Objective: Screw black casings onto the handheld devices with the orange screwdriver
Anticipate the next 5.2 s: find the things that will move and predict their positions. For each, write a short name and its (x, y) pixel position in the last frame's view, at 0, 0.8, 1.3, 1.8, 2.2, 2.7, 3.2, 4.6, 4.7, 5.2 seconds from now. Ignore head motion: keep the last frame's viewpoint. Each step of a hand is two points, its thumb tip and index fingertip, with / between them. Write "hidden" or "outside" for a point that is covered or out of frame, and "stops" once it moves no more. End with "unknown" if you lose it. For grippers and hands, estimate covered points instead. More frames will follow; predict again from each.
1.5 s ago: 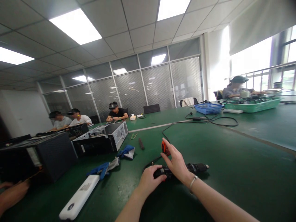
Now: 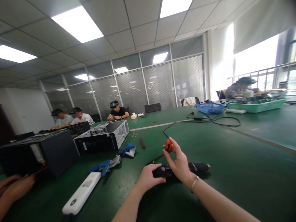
orange and black screwdriver: (169, 147) (151, 155) (152, 156) (152, 154) (152, 157) stops
corded black handheld device: (189, 168) (182, 169) stops
black plastic casing: (168, 171) (178, 168) stops
left hand: (166, 183)/(163, 166) (165, 180)/(162, 173) (164, 180)/(163, 174) (163, 180)/(163, 173) (164, 180)/(164, 173) (163, 179)/(162, 175) stops
right hand: (167, 152)/(170, 138) (153, 161)/(148, 147) (152, 161)/(148, 148) (154, 161)/(150, 146) (153, 162)/(149, 149) (154, 162)/(148, 151) (155, 163)/(148, 152) (154, 163)/(149, 150) stops

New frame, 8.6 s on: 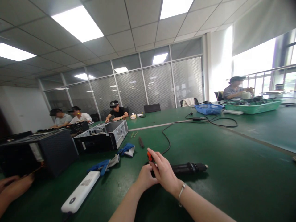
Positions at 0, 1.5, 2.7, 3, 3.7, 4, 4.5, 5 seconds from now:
orange and black screwdriver: (150, 157) (151, 158) (151, 159) (151, 157) (163, 200) (169, 208) (176, 203) (176, 203)
left hand: (160, 178)/(161, 173) (162, 178)/(162, 172) (161, 178)/(162, 172) (161, 179)/(162, 173) (164, 185)/(162, 168) stops
right hand: (153, 162)/(148, 148) (152, 163)/(148, 149) (153, 165)/(149, 152) (153, 164)/(148, 151) (169, 206)/(155, 199) (175, 211)/(161, 206) (177, 174)/(172, 168) (179, 174)/(175, 166)

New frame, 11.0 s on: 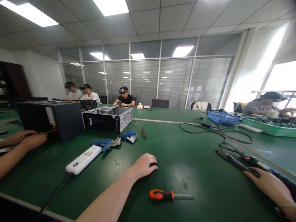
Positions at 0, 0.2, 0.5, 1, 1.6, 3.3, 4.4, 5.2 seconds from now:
corded black handheld device: (267, 171) (267, 171) (267, 171) (267, 171) (267, 171) (239, 160) (178, 159) (177, 161)
black plastic casing: hidden hidden (219, 161) (190, 163) (173, 172) (177, 179) stops
left hand: (158, 168)/(159, 165) (158, 169)/(160, 165) (158, 169)/(160, 165) (159, 170)/(160, 156) (161, 176)/(160, 165) (162, 185)/(159, 171) stops

